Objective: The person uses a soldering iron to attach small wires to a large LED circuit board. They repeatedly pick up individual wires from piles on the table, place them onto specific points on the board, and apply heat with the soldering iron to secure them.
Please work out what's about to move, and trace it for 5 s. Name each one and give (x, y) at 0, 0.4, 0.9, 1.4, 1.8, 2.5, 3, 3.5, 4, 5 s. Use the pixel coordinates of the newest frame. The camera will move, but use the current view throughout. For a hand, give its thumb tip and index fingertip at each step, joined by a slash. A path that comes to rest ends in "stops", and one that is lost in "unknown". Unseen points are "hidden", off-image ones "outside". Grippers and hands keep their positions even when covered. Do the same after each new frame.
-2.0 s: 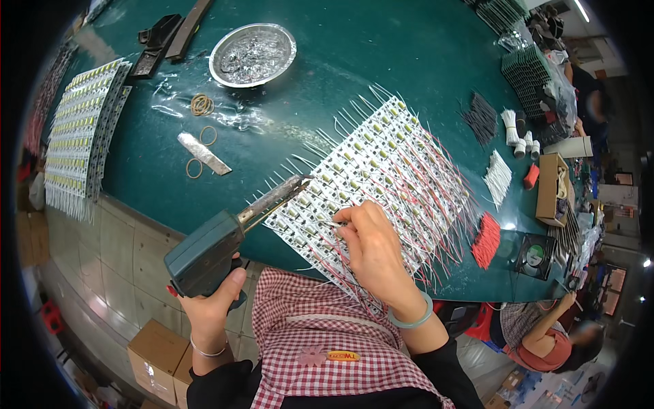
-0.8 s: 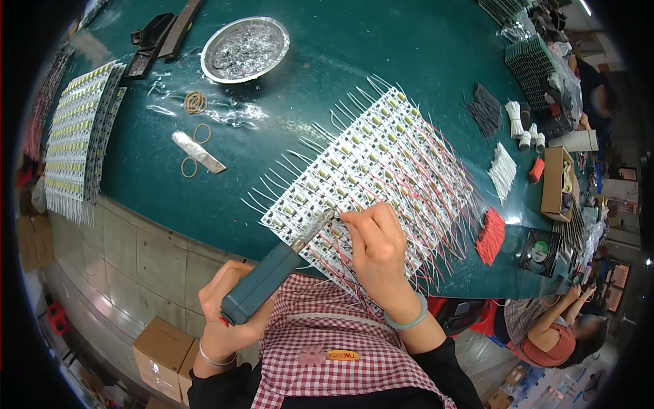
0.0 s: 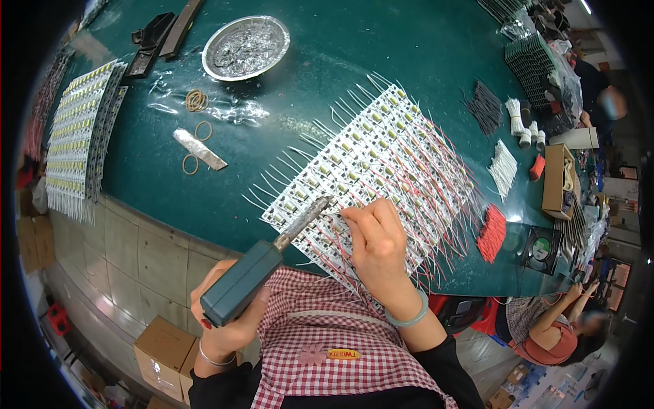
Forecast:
dark green soldering gun: (255, 269) (231, 268) (230, 271) (232, 273) (239, 277) (260, 281) (261, 281) (252, 280) (244, 284) (245, 291)
short white wire: hidden (359, 241) (329, 215) (319, 221) (326, 229) (330, 224) (329, 224) (330, 224) hidden hidden
short white wire: hidden hidden hidden hidden hidden hidden hidden hidden (339, 249) (317, 236)
left hand: (264, 292)/(253, 271) (248, 294)/(233, 271) (246, 295)/(229, 272) (247, 294)/(231, 272) (251, 298)/(237, 280) (264, 297)/(257, 285) (262, 300)/(255, 291) (260, 300)/(250, 285) (253, 306)/(243, 288) (254, 309)/(242, 294)
right hand: (353, 218)/(349, 213) (376, 250)/(370, 238) (344, 234)/(335, 213) (340, 238)/(326, 224) (342, 238)/(336, 226) (342, 233)/(337, 223) (341, 232)/(336, 223) (341, 231)/(337, 222) (352, 258)/(348, 247) (328, 245)/(325, 235)

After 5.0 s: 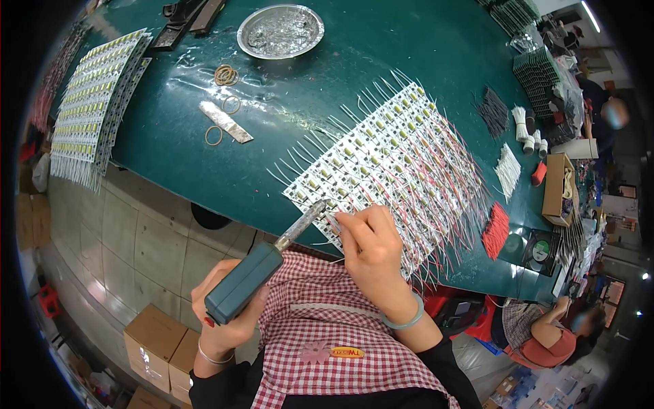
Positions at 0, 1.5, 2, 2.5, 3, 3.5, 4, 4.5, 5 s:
dark green soldering gun: (256, 268) (256, 268) (217, 247) (205, 250) (210, 257) (222, 268) (246, 285) (258, 283) (244, 285)
short white wire: hidden hidden hidden (486, 174) (500, 178) (351, 230) (321, 231) (324, 232) (326, 233)
left hand: (263, 288)/(253, 270) (263, 287)/(251, 268) (234, 268)/(215, 245) (228, 271)/(207, 247) (231, 277)/(210, 255) (239, 292)/(220, 269) (255, 303)/(245, 288) (262, 300)/(252, 288) (256, 304)/(247, 290)
right hand: (343, 227)/(342, 216) (348, 226)/(348, 220) (495, 188)/(498, 183) (487, 177)/(489, 175) (501, 177)/(502, 175) (367, 233)/(365, 228) (330, 236)/(328, 230) (334, 239)/(332, 231) (335, 240)/(334, 232)

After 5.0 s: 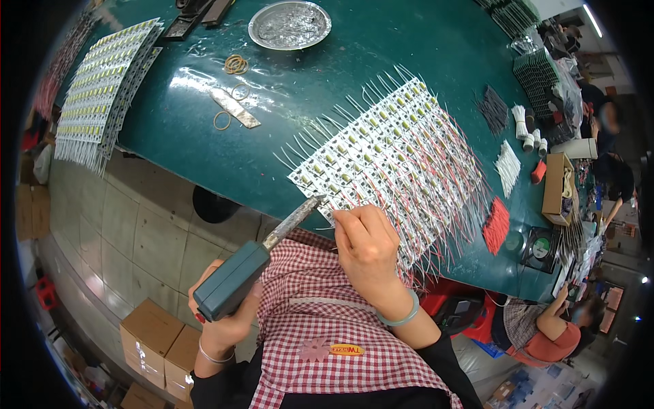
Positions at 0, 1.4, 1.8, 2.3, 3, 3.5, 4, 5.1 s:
dark green soldering gun: (244, 268) (222, 235) (155, 69) (91, 39) (225, 40) (295, 55) (317, 59) (315, 64)
small bunch of black wires: hidden hidden hidden hidden (476, 108) (476, 108) (481, 108) (459, 111)
left hand: (256, 288)/(247, 272) (243, 261)/(227, 242) (210, 98)/(189, 79) (106, 62)/(101, 46) (236, 87)/(219, 51) (317, 99)/(285, 56) (341, 97)/(308, 58) (338, 102)/(310, 66)
right hand: (340, 223)/(339, 213) (340, 226)/(339, 216) (338, 229)/(336, 218) (466, 206)/(470, 201) (495, 118)/(497, 113) (484, 106)/(485, 102) (490, 109)/(490, 104) (471, 116)/(473, 116)

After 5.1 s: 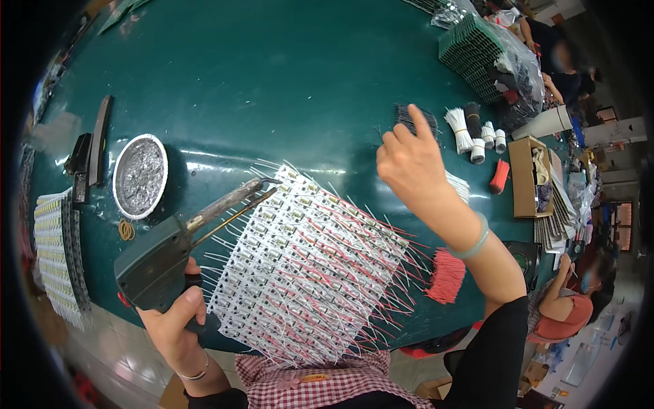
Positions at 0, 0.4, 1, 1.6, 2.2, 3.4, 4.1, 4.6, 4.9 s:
dark green soldering gun: (163, 254) (166, 256) (176, 256) (178, 252) (209, 261) (267, 256) (240, 266) (233, 269) (235, 269)
small bunch of black wires: (381, 148) (348, 177) (315, 208) (318, 207) (328, 201) (323, 201) (324, 203) (312, 214) (309, 213)
left hand: (192, 292)/(166, 246) (192, 293)/(166, 249) (201, 292)/(177, 247) (203, 290)/(180, 245) (237, 293)/(207, 259) (269, 281)/(260, 273) (253, 290)/(239, 269) (252, 298)/(228, 274) (248, 293)/(231, 273)
right hand: (393, 159)/(395, 157) (362, 183)/(357, 177) (326, 207)/(320, 203) (327, 212)/(324, 206) (340, 211)/(332, 200) (334, 220)/(327, 201) (336, 221)/(330, 201) (329, 222)/(317, 210) (328, 223)/(314, 208)

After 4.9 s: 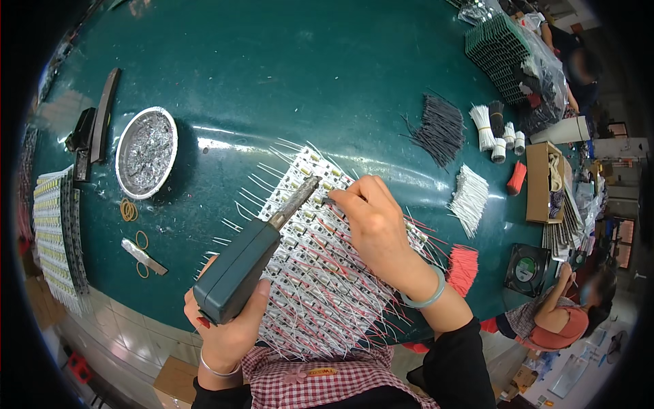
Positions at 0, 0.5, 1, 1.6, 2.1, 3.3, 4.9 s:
dark green soldering gun: (248, 257) (249, 256) (265, 257) (272, 258) (258, 264) (96, 289) (256, 274)
small bunch of black wires: (328, 199) (332, 204) (335, 202) (334, 201) (335, 201) (333, 200) (329, 212)
left hand: (262, 283)/(244, 261) (261, 282)/(244, 260) (270, 285)/(257, 267) (276, 281)/(265, 273) (265, 289)/(254, 271) (143, 286)/(110, 261) (262, 298)/(249, 281)
right hand: (350, 211)/(336, 195) (352, 221)/(341, 203) (354, 213)/(343, 200) (353, 216)/(344, 199) (350, 218)/(344, 200) (350, 215)/(344, 198) (342, 232)/(334, 212)

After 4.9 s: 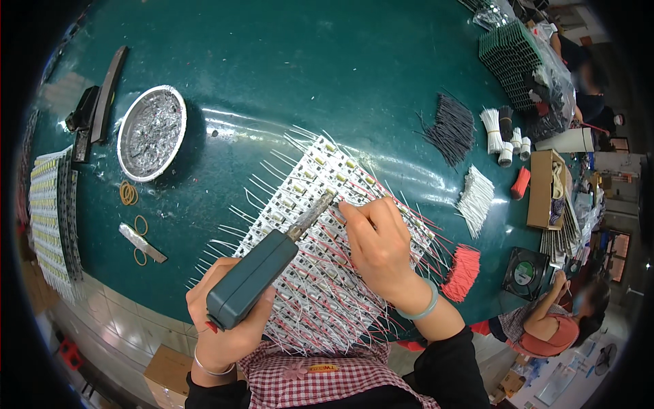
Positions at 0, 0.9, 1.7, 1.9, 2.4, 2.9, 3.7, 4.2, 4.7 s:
dark green soldering gun: (264, 265) (263, 265) (241, 269) (242, 273) (242, 269) (244, 273) (262, 279) (258, 279) (264, 279)
small bunch of black wires: (339, 204) (338, 206) (336, 220) (329, 217) stops
left hand: (268, 290)/(255, 272) (265, 289)/(254, 276) (252, 295)/(236, 273) (252, 299)/(234, 276) (253, 298)/(236, 275) (254, 300)/(238, 280) (263, 303)/(254, 290) (261, 303)/(249, 287) (265, 305)/(254, 292)
right hand: (352, 225)/(345, 205) (350, 226)/(345, 204) (356, 240)/(348, 220) (345, 235)/(336, 218) stops

